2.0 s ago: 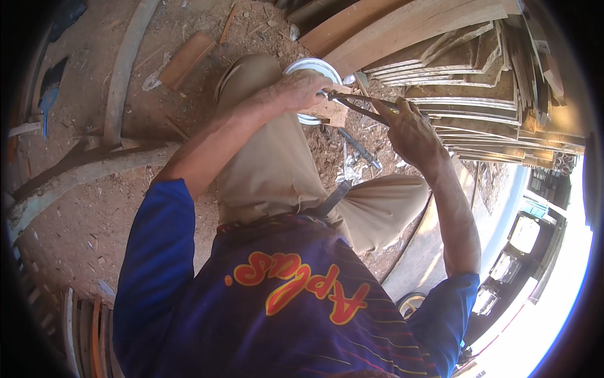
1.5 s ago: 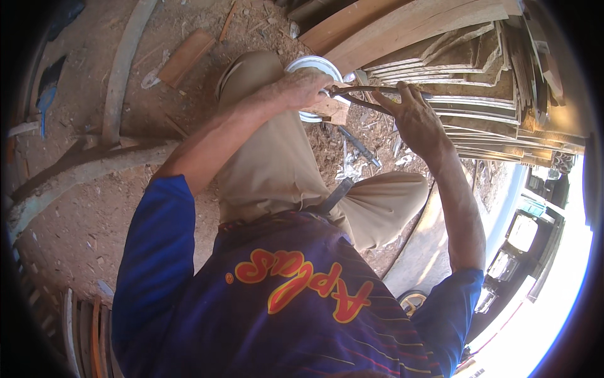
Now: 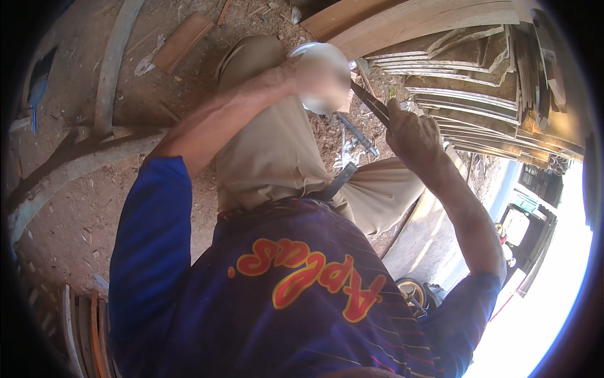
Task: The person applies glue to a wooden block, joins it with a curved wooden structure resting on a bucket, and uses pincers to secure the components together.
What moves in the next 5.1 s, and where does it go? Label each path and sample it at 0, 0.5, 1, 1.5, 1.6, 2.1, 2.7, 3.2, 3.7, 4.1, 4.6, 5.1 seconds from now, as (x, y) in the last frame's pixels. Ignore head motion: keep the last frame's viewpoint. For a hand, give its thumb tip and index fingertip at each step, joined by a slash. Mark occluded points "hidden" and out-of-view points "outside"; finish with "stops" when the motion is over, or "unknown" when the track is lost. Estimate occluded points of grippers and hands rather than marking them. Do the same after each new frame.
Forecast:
long metal pincers: (371, 102) (370, 107) (375, 101) (372, 108) (373, 98) (363, 115) (375, 149) (368, 151) (367, 149) (368, 147) (370, 148) (371, 142)
left hand: (331, 80)/(333, 73) (331, 80)/(333, 72) (331, 79)/(335, 71) (333, 80)/(336, 72) (334, 79)/(336, 70) (335, 77)/(334, 68) (329, 79)/(335, 70) (320, 84)/(327, 74) (319, 78)/(325, 71) (317, 76)/(316, 65) (316, 78)/(316, 65) (332, 92)/(347, 75)
right hand: (389, 128)/(393, 119) (385, 131)/(387, 140) (391, 116)/(386, 112) (387, 139)/(390, 128) (395, 124)/(394, 106) (375, 129)/(368, 139) (383, 169)/(372, 163) (377, 165)/(367, 159) (374, 162)/(364, 157) (375, 162)/(364, 156) (378, 164)/(366, 155) (378, 163)/(369, 147)

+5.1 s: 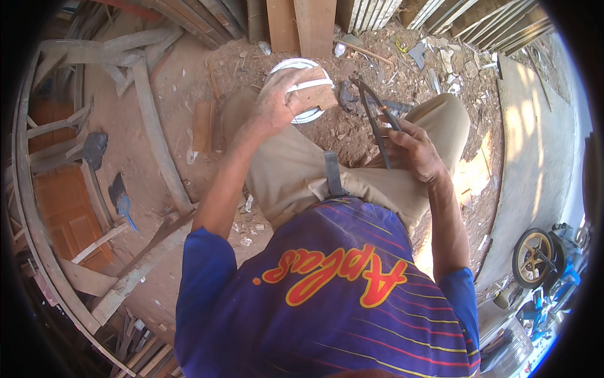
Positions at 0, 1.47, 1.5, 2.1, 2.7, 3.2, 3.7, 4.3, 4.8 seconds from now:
long metal pincers: (377, 115) (376, 105) (376, 104) (356, 97) (342, 78) (336, 75) (322, 77) (331, 94) (326, 96)
left hand: (306, 99)/(309, 75) (302, 94)/(297, 82) (303, 94)/(297, 82) (305, 91)/(303, 86) (304, 92)/(305, 75) (305, 91)/(304, 72) (305, 90)/(302, 75) stops
right hand: (393, 132)/(382, 120) (386, 131)/(376, 122) (386, 132)/(376, 123) (380, 132)/(369, 121) (378, 85)/(353, 63) (371, 78)/(351, 61) (357, 71)/(350, 65) (358, 117)/(363, 94) (351, 116)/(349, 108)

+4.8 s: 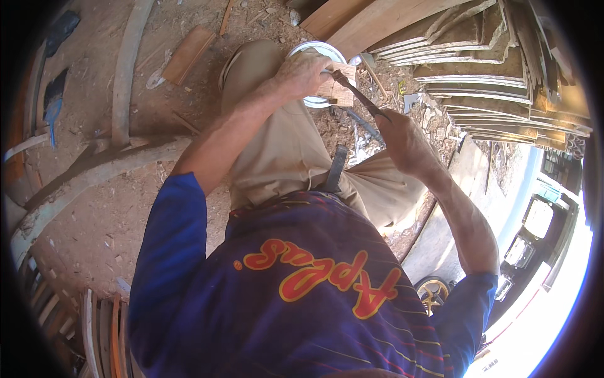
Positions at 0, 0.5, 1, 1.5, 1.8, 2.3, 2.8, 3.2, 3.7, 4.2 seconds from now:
long metal pincers: (361, 97) (358, 111) (372, 158) (385, 161) (385, 159) (385, 158) (390, 160) (405, 136) (367, 121) (354, 110)
left hand: (328, 75)/(328, 66) (327, 75)/(326, 65) (335, 73)/(329, 64) (329, 74)/(317, 63) (326, 73)/(314, 62) (323, 76)/(317, 64) (321, 78)/(315, 70) (347, 91)/(342, 102) (332, 92)/(332, 96) (325, 91)/(325, 90)
right hand: (375, 126)/(375, 118) (371, 128)/(362, 134) (388, 174)/(376, 167) (399, 183)/(386, 170) (398, 179)/(385, 169) (397, 174)/(382, 167) (402, 178)/(388, 165) (402, 149)/(395, 132) (378, 142)/(369, 130) (367, 138)/(362, 122)

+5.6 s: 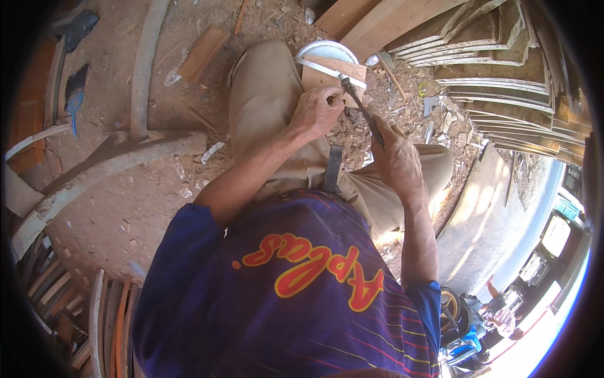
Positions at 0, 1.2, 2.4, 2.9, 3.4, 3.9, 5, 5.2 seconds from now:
long metal pincers: (364, 112) (356, 107) (346, 102) (348, 107) (350, 103) (409, 135) (349, 120) (350, 118)
white curved bucket handle: (330, 73) (348, 82) (344, 76) (346, 79) (354, 77) (344, 76) stops
left hand: (341, 96)/(339, 92) (331, 76)/(327, 72) (329, 65)/(326, 65) (330, 70)/(325, 69) (340, 70)/(337, 66) (332, 62)/(330, 58) (333, 74)/(329, 69) (335, 74)/(331, 70)
right hand: (377, 138)/(378, 118) (371, 134)/(374, 130) (353, 135)/(356, 131) (351, 138)/(353, 130) (357, 137)/(362, 135) (397, 142)/(390, 146) (353, 143)/(353, 145) (354, 142)/(350, 137)

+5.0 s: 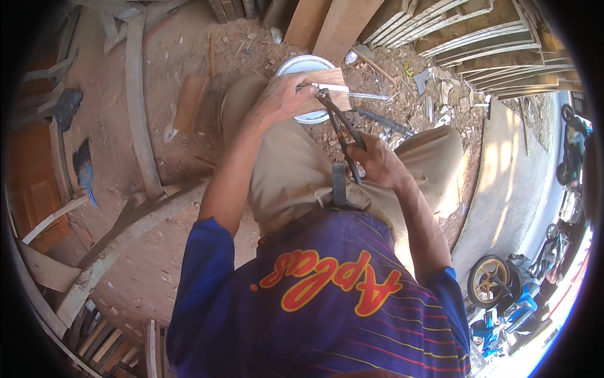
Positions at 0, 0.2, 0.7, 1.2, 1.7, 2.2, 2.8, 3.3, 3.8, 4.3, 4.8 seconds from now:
long metal pincers: (342, 129) (342, 127) (345, 125) (345, 126) (336, 128) (337, 138) (369, 135) (360, 135) (348, 124) (335, 135) (335, 135)
white curved bucket handle: (325, 87) (324, 86) (324, 85) (324, 84) (324, 86) (327, 87) (325, 86) (322, 89) (323, 90) (308, 86) (307, 83)
right hand: (352, 150)/(353, 151) (352, 149)/(348, 145) (351, 144)/(343, 137) (350, 144)/(342, 136) (334, 144)/(327, 153) (348, 157)/(324, 147) (374, 149)/(361, 141) (364, 148)/(353, 137) (361, 114)/(366, 109) (321, 93)/(314, 80) (320, 88)/(311, 75)

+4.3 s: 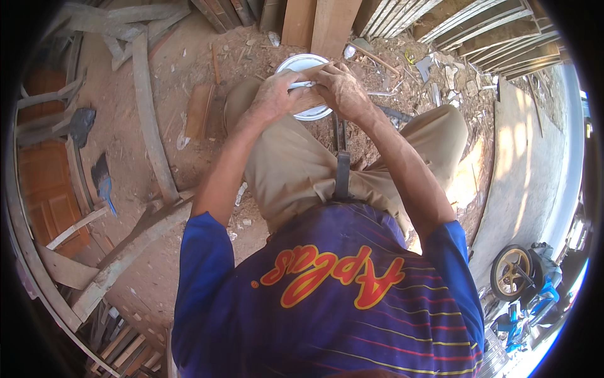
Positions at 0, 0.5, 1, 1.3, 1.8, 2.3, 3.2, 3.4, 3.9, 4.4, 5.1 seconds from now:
white curved bucket handle: (305, 84) (304, 81) (309, 81) (314, 82) (318, 80) (312, 73) (304, 78) (306, 77) (306, 70) (300, 64) (300, 66)
left hand: (307, 91)/(304, 79) (306, 85)/(302, 80) (306, 86)/(303, 76) (305, 87)/(302, 80) (310, 89)/(303, 78) (304, 84)/(295, 78) (297, 91)/(291, 85) (298, 89)/(289, 82) (295, 85)/(287, 79) (284, 72)/(286, 78) (286, 69)/(289, 76)
right hand: (318, 89)/(310, 77) (316, 84)/(307, 73) (324, 85)/(316, 73) (350, 96)/(353, 79) (347, 102)/(351, 100) (352, 111)/(356, 103) (324, 89)/(337, 89) (324, 87)/(338, 86) (328, 97)/(329, 95) (329, 90)/(333, 101) (335, 88)/(336, 96)

